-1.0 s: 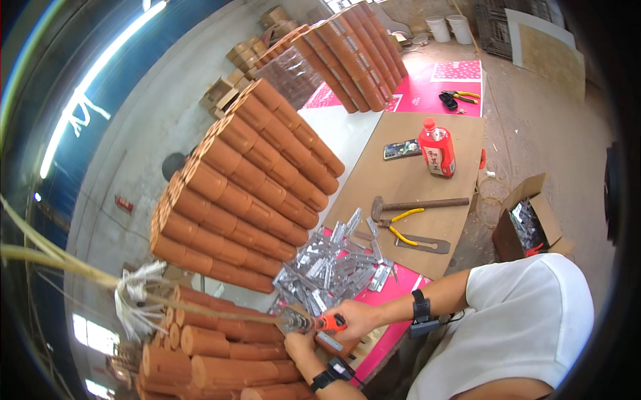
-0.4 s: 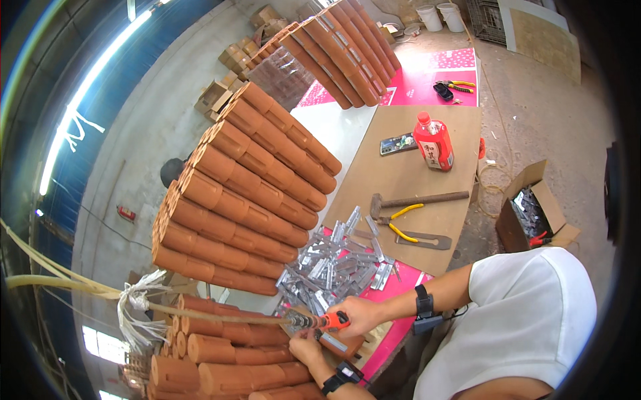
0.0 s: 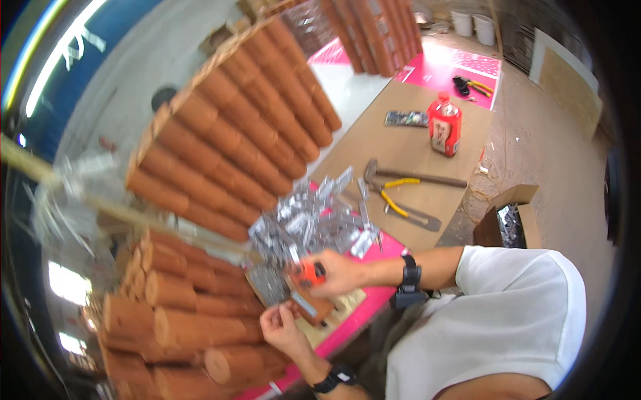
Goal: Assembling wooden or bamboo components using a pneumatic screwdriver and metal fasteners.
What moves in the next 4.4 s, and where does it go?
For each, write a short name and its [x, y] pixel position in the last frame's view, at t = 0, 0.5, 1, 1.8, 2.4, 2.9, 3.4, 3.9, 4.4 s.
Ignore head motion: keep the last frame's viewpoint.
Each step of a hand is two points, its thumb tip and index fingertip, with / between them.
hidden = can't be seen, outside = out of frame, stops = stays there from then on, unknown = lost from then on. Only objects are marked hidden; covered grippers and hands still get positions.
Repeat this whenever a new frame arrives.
orange pneumatic screwdriver: [309, 273] [269, 292] [270, 295] [276, 288] [262, 275] [268, 275] [272, 282] [283, 260] [341, 263]
left hand: [282, 307]/[279, 306] [330, 319]/[327, 317] [332, 319]/[328, 318] [334, 312]/[329, 314] [307, 292]/[300, 291] [316, 292]/[300, 290] [330, 293]/[293, 294] [331, 293]/[287, 291] [328, 312]/[295, 285]
right hand: [309, 292]/[297, 281] [272, 322]/[262, 316] [272, 325]/[264, 318] [278, 317]/[268, 312] [260, 296]/[247, 284] [266, 297]/[254, 289] [268, 302]/[258, 293] [282, 284]/[270, 272] [339, 281]/[331, 273]

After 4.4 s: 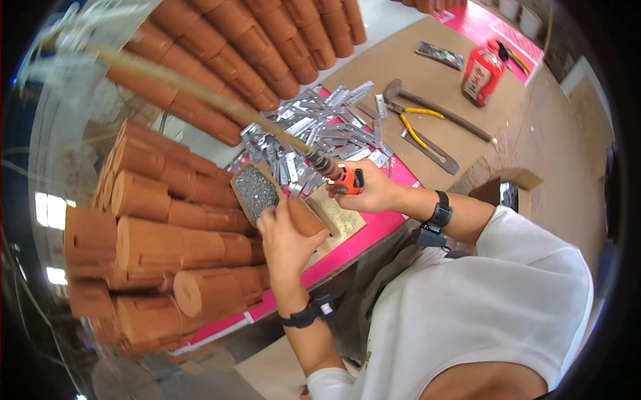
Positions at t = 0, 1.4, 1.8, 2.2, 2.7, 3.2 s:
orange pneumatic screwdriver: [346, 181] [364, 125] [359, 127] [358, 123] [357, 122] [349, 109]
brown cylinder with metal plate: [304, 219] [290, 398] outside stops
left hand: [318, 237]/[287, 199] [300, 383]/[287, 396] [304, 392]/outside [305, 390]/outside stops
right hand: [340, 201]/[333, 190] [359, 143]/[350, 133] [346, 136]/[342, 130] [349, 136]/[343, 128] [347, 134]/[343, 127] [346, 126]/[339, 117]

